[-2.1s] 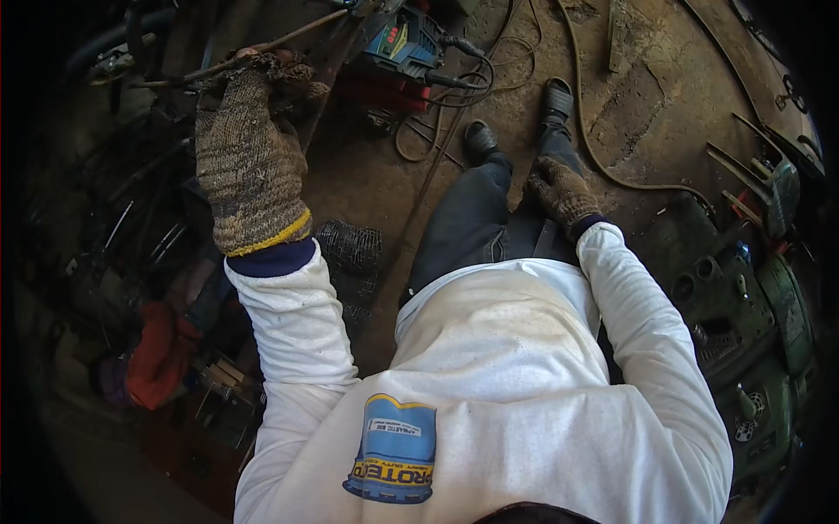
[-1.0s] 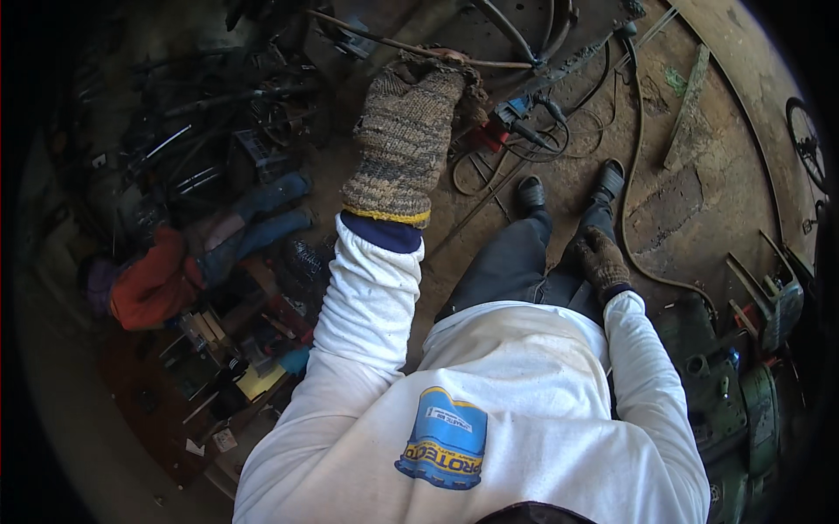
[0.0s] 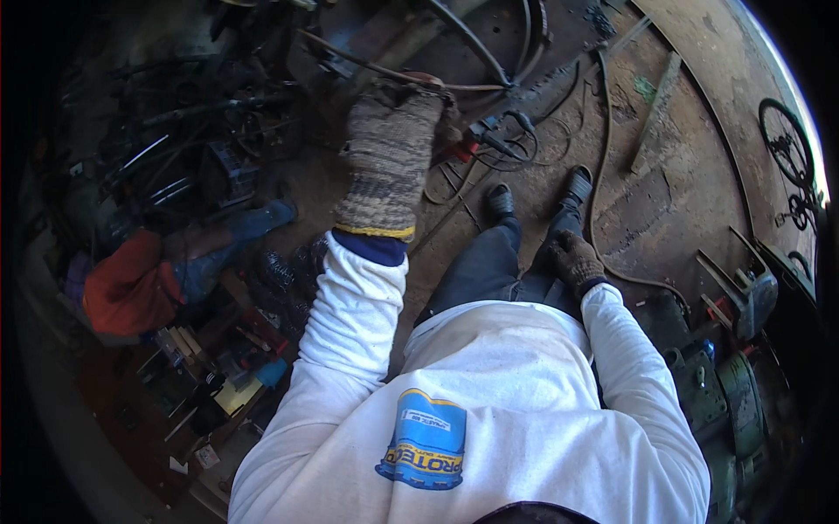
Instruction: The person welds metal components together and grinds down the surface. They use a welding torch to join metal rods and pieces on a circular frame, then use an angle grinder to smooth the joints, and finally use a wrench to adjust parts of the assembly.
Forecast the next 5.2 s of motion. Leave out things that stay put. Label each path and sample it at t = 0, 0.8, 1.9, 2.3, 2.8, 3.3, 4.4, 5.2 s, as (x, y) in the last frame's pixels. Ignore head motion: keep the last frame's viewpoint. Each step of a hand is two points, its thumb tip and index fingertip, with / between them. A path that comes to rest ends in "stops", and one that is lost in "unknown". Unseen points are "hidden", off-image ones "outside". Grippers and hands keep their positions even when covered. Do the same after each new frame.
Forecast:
thin curved metal rod: (400, 77) (397, 76) (405, 74) (401, 66) (408, 60) (410, 69) (398, 60) (398, 63)
left hand: (440, 92)/(437, 89) (429, 84)/(420, 79) (444, 86)/(394, 67) (455, 91)/(354, 59) (465, 90)/(367, 53) (469, 86)/(362, 51) (399, 74)/(403, 64) (394, 65)/(400, 60)
right hand: (554, 246)/(557, 235) (558, 248)/(561, 239) (561, 248)/(569, 233) (565, 249)/(572, 236) (569, 238)/(577, 217) (508, 96)/(507, 66) (513, 98)/(517, 63) (510, 100)/(513, 57)

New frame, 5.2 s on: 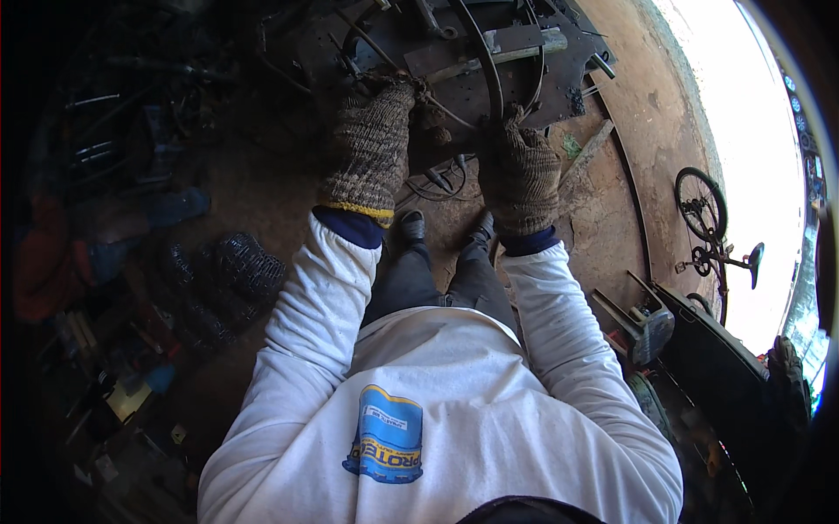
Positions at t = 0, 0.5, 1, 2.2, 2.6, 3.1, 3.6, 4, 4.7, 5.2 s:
thin curved metal rod: (410, 83) (413, 91) (404, 91) (389, 98) (396, 84) (409, 94) (404, 99) (401, 100) (407, 99) (410, 94)
left hand: (411, 84)/(415, 81) (391, 85)/(386, 74) (381, 94)/(374, 79) (366, 121)/(365, 95) (398, 115)/(400, 90) (383, 90)/(398, 93) (371, 97)/(377, 94) (361, 82)/(374, 82) (338, 71)/(365, 76) (354, 75)/(368, 75)
right hand: (487, 142)/(503, 109) (511, 170)/(525, 156) (488, 186)/(500, 173) (422, 164)/(423, 143) (469, 145)/(457, 139) (474, 139)/(453, 134) (457, 142)/(442, 141) (432, 148)/(430, 136) (439, 142)/(417, 124) (442, 133)/(424, 129)

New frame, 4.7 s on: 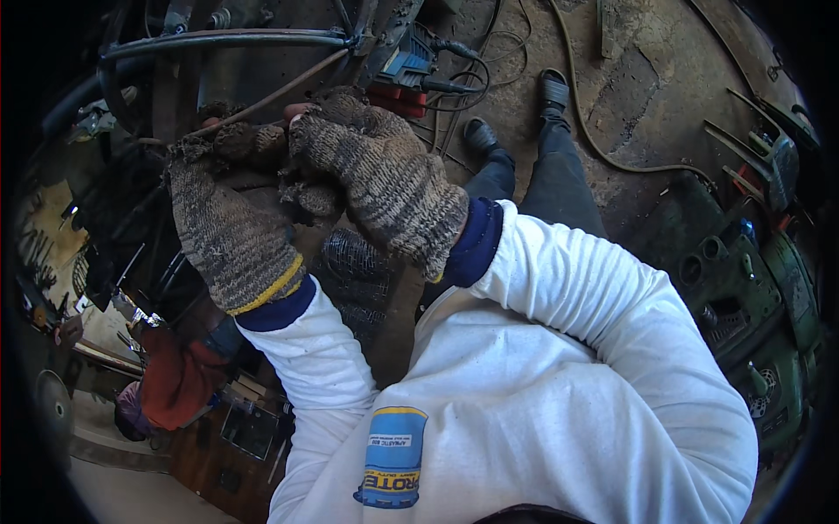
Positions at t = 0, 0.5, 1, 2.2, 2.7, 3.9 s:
thin curved metal rod: (252, 109) (247, 104) (244, 106) (254, 80) (273, 112) (293, 107)
left hand: (183, 161)/(211, 128) (196, 147)/(216, 121) (185, 148)/(210, 118) (263, 126)/(238, 103) (245, 122)/(247, 112) (252, 130)/(250, 121)
right hand: (301, 127)/(285, 118) (296, 113)/(282, 125) (290, 116)/(275, 117) (428, 144)/(429, 150) unknown

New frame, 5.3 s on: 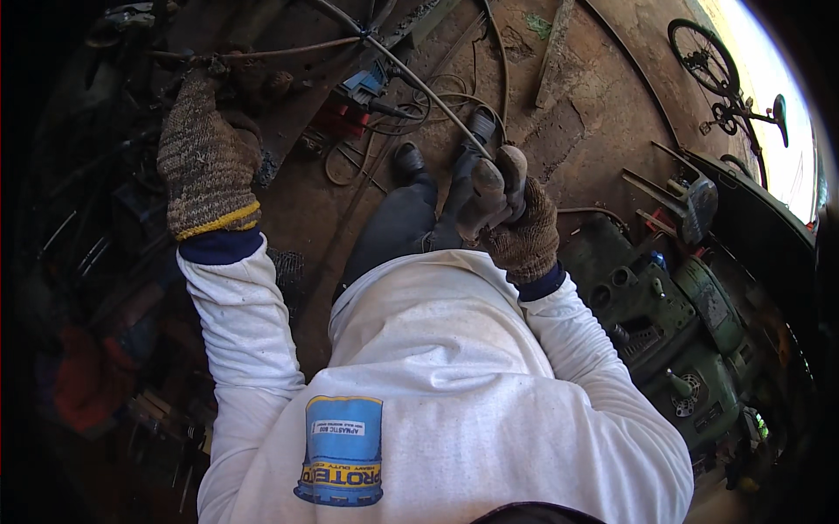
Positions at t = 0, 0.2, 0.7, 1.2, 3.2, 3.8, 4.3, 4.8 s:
welding electrode holder with electrode: (496, 190) (493, 189) (487, 185) (486, 184) (485, 190) (583, 64) (587, 41) (588, 29)
left hand: (226, 107)/(213, 69) (238, 97)/(231, 71) (230, 94)/(234, 71) (225, 98)/(223, 76) (219, 104)/(216, 77) (232, 111)/(226, 76) (238, 103)/(233, 67) (238, 101)/(233, 63)
right hand: (471, 217)/(492, 172) (468, 219)/(486, 168) (464, 215)/(486, 161) (461, 219)/(482, 162) (480, 208)/(495, 155) (579, 131)/(598, 92) (586, 112)/(601, 81) (602, 107)/(619, 79)

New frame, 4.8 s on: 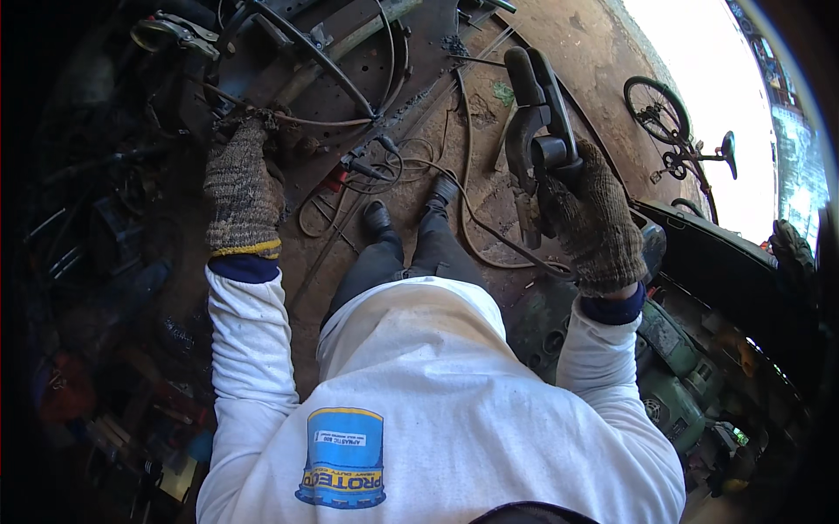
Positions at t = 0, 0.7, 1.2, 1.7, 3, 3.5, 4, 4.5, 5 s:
welding electrode holder with electrode: (537, 121) (542, 116) (537, 120) (565, 127) (552, 122) (499, 250) (472, 239) stops
right hand: (541, 181)/(557, 156) (542, 176)/(559, 148) (535, 182)/(554, 153) (558, 170)/(557, 157) (553, 181)/(563, 152) (480, 274)/(497, 222) (454, 268)/(472, 221) (458, 265)/(472, 213) (455, 264)/(473, 211)

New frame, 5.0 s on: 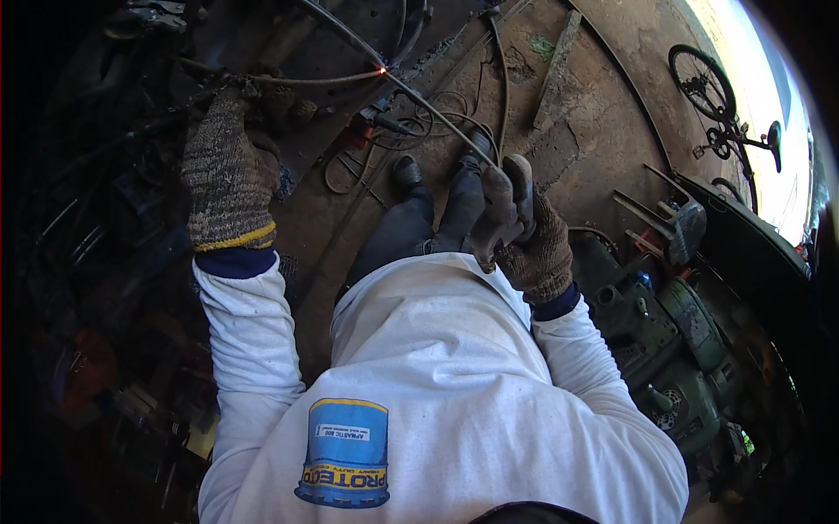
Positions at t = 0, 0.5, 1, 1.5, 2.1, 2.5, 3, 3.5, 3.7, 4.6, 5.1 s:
welding electrode holder with electrode: (505, 207) (504, 207) (495, 202) (585, 166) (569, 94) (580, 85) (587, 79) (560, 187) (519, 205) (493, 201) (493, 202)
left hand: (261, 113)/(263, 89) (250, 120)/(253, 83) (254, 115)/(256, 81) (255, 113)/(253, 86) (250, 118)/(252, 85) (250, 121)/(247, 84) (257, 118)/(252, 77) (249, 121)/(245, 90) (247, 121)/(243, 81) (253, 120)/(246, 77) (251, 134)/(243, 86)
right hand: (486, 241)/(509, 178) (495, 241)/(509, 185) (505, 220)/(508, 187) (553, 211)/(577, 169) (559, 157)/(576, 118) (573, 155)/(592, 127) (594, 191)/(612, 152) (541, 217)/(558, 172) (500, 242)/(522, 181) (480, 244)/(497, 178) (489, 233)/(497, 176)

